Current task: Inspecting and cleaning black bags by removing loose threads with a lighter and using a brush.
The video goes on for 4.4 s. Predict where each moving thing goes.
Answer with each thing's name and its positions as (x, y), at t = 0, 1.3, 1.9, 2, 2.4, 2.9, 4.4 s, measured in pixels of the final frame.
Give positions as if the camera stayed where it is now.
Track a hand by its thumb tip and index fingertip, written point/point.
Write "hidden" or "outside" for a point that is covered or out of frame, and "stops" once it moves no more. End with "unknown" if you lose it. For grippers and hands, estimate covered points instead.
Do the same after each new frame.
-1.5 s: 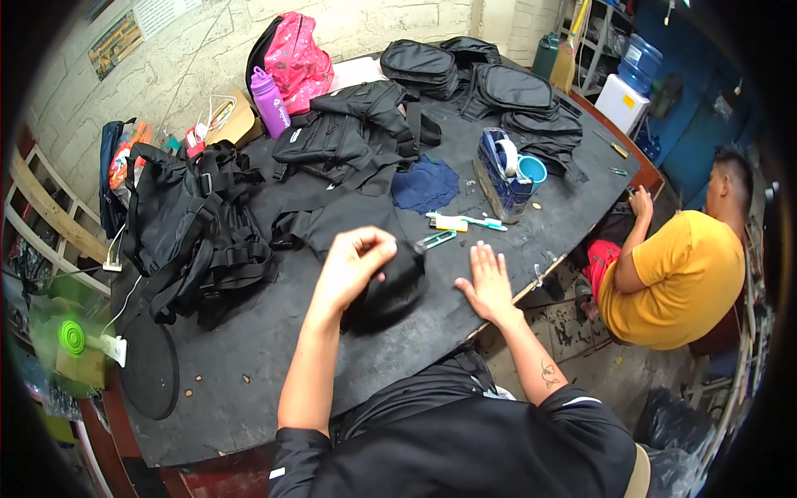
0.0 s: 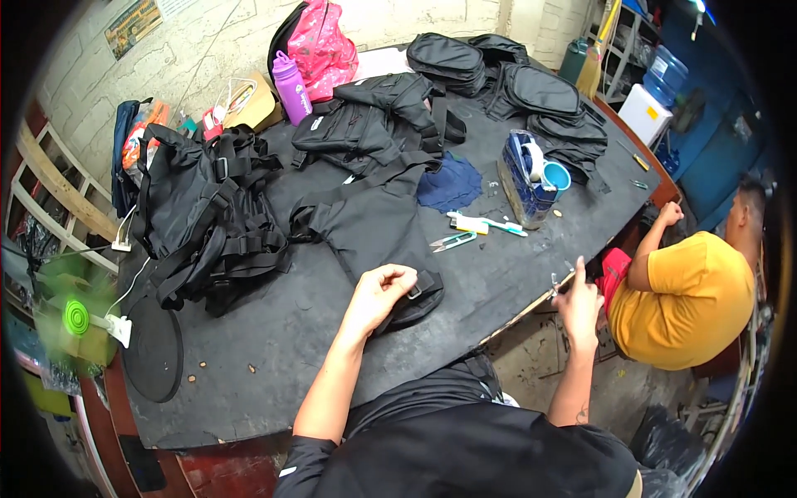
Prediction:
black leg bag with straps: (374, 237) (361, 233) (362, 233) (362, 234) (358, 235) (355, 234) (161, 203)
yellow lighter: (471, 224) (427, 273) (444, 262) (447, 260) (437, 264) (426, 268) hidden
left hand: (415, 284)/(417, 269) (390, 233)/(390, 248) (400, 235)/(404, 246) (410, 241)/(410, 250) (392, 234)/(398, 242) (393, 231)/(395, 243) (151, 206)/(128, 175)
right hand: (559, 291)/(566, 287) (410, 269)/(421, 259) (413, 262)/(421, 259) (423, 254)/(427, 255) (429, 250)/(424, 253) (407, 263)/(417, 254) (457, 263)/(456, 259)

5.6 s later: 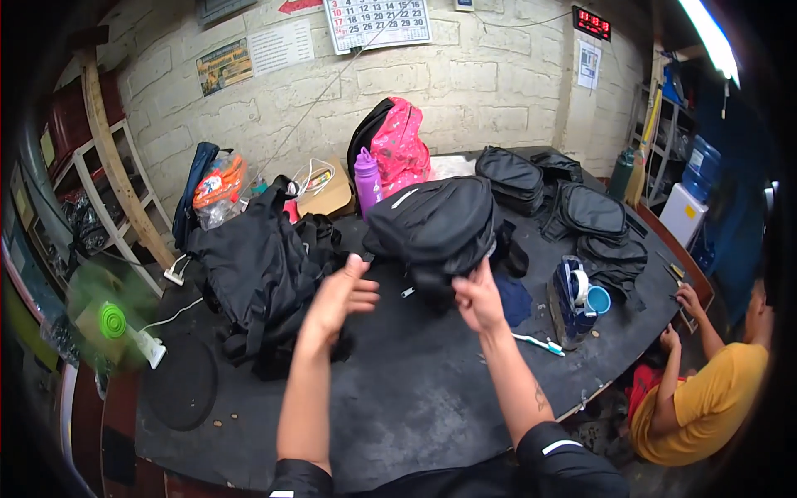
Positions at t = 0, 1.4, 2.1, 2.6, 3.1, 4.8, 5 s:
black Yamaha leg bag: (433, 227) (417, 345) (412, 340) (376, 344) (395, 343) (410, 347) (389, 345)
white and teal toothbrush: (538, 342) (538, 342) (538, 342) (522, 335) (462, 369) (441, 345) (521, 342)
left hand: (342, 254)/(359, 267) (405, 358)/(411, 343) (395, 354)/(400, 340) (374, 376)/(356, 338) (374, 374)/(384, 340) (402, 394)/(408, 351) (357, 382)/(370, 339)
right hand: (452, 285)/(466, 240) (455, 333)/(460, 343) (424, 395)/(436, 385) (537, 339)/(541, 331) (475, 390)/(476, 386) (465, 362)/(469, 364) (533, 356)/(538, 354)

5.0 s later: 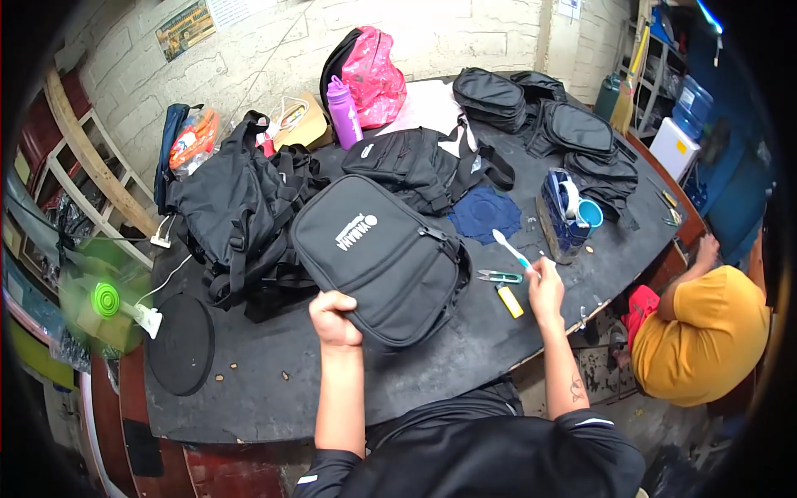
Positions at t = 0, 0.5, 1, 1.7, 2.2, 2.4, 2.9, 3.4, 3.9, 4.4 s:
black Yamaha leg bag: (376, 259) (397, 271) (400, 260) (406, 210) (404, 226) (383, 245) (351, 293) (354, 292) (351, 291) (379, 294)
white and teal toothbrush: (514, 254) (535, 272) stops
left hand: (346, 302)/(356, 256) (325, 267)/(330, 257) (436, 317)/(433, 289) (361, 273)/(371, 243) (350, 278)/(377, 263) (364, 292)/(377, 264) (366, 328)/(368, 297) (336, 319)/(347, 283) (304, 310)/(320, 273) unknown
right hand: (529, 273)/(533, 270) (433, 273)/(423, 255) (433, 209)/(438, 215) (485, 237)/(446, 235) (469, 241)/(447, 236) (436, 271)/(415, 267) (425, 320)/(409, 322) (428, 318)/(419, 321) (434, 308)/(423, 329) (414, 252)/(406, 254)

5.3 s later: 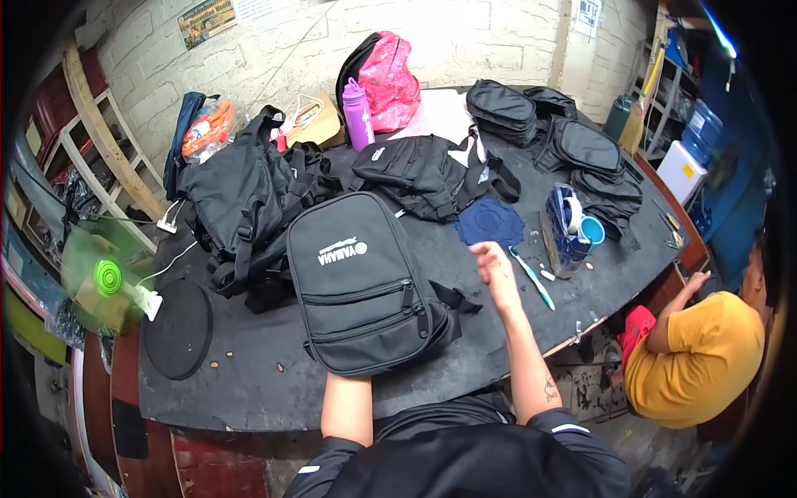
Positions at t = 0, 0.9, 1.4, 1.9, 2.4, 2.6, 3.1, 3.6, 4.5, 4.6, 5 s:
black Yamaha leg bag: hidden hidden hidden (369, 287) (359, 282) (376, 284) (365, 306) (374, 324) (373, 309) stops
green thread snips: hidden (444, 280) (451, 268) (435, 257) (489, 271) (462, 287) (462, 307) (464, 232) (468, 246) stops
right hand: (487, 255)/(475, 258) (443, 289)/(440, 273) (448, 272)/(451, 262) (440, 256)/(449, 251) (464, 278)/(473, 262) (441, 296)/(447, 269) (440, 309)/(439, 298) (431, 237)/(442, 250) (449, 240)/(435, 250) (448, 241)/(431, 255) (440, 241)/(437, 238)

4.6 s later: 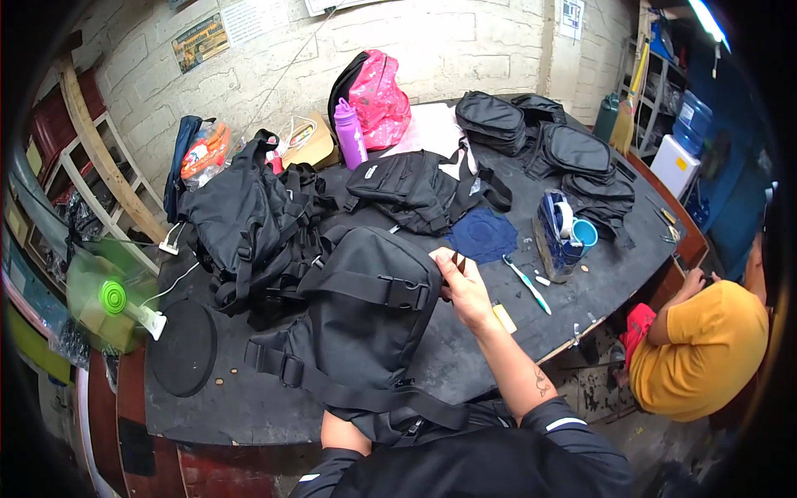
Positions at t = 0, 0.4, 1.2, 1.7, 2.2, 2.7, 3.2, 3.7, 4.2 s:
black Yamaha leg bag: (367, 317) (366, 323) (399, 328) (409, 325) (393, 328) (388, 327) (386, 327) (378, 327) (379, 328)
green thread snips: (458, 261) (457, 261) (537, 244) (542, 242) (509, 235) (504, 218) (492, 222) (443, 275) (439, 277)
left hand: (388, 307)/(367, 279) (393, 322)/(373, 299) (419, 310)/(403, 295) (417, 335)/(404, 323) (411, 312)/(400, 299) (418, 318)/(408, 287) (418, 339)/(399, 297) (410, 317)/(389, 283) (425, 326)/(410, 292)
right hand: (439, 254)/(424, 269) (431, 254)/(428, 251) (528, 235)/(520, 256) (528, 230)/(520, 249) (495, 221)/(482, 244) (495, 201)/(482, 223) (497, 218)/(488, 227) (456, 280)/(440, 257) (460, 276)/(437, 260)

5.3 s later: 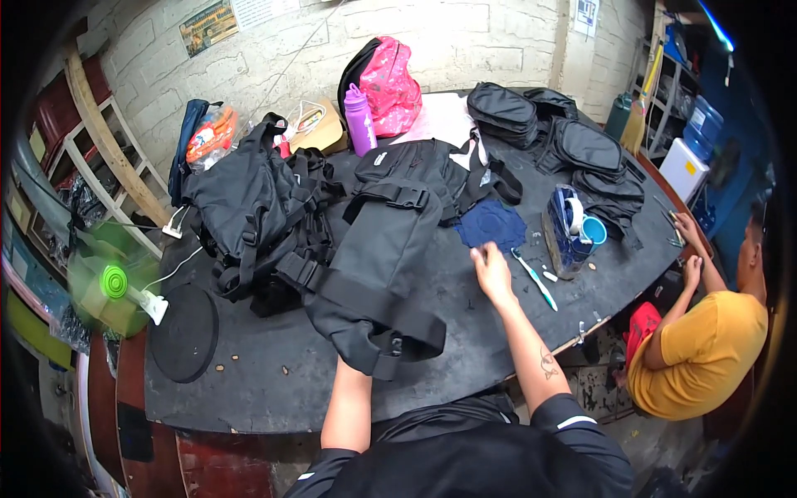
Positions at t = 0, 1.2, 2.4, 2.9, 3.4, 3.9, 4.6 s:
black Yamaha leg bag: (377, 268) (385, 267) (412, 285) (415, 276) (362, 265) (412, 290) (433, 295)
left hand: (350, 307)/(364, 291) (389, 280)/(418, 268) (403, 298)/(413, 283) (369, 281)/(397, 264) (399, 269)/(409, 278) (442, 355)/(426, 351) (441, 241)/(406, 188)
right hand: (474, 251)/(484, 249) (471, 190)/(418, 200) (447, 226)/(442, 212) (468, 237)/(477, 236) (451, 257)/(444, 261) (444, 173)/(438, 201) (439, 301)/(471, 270)

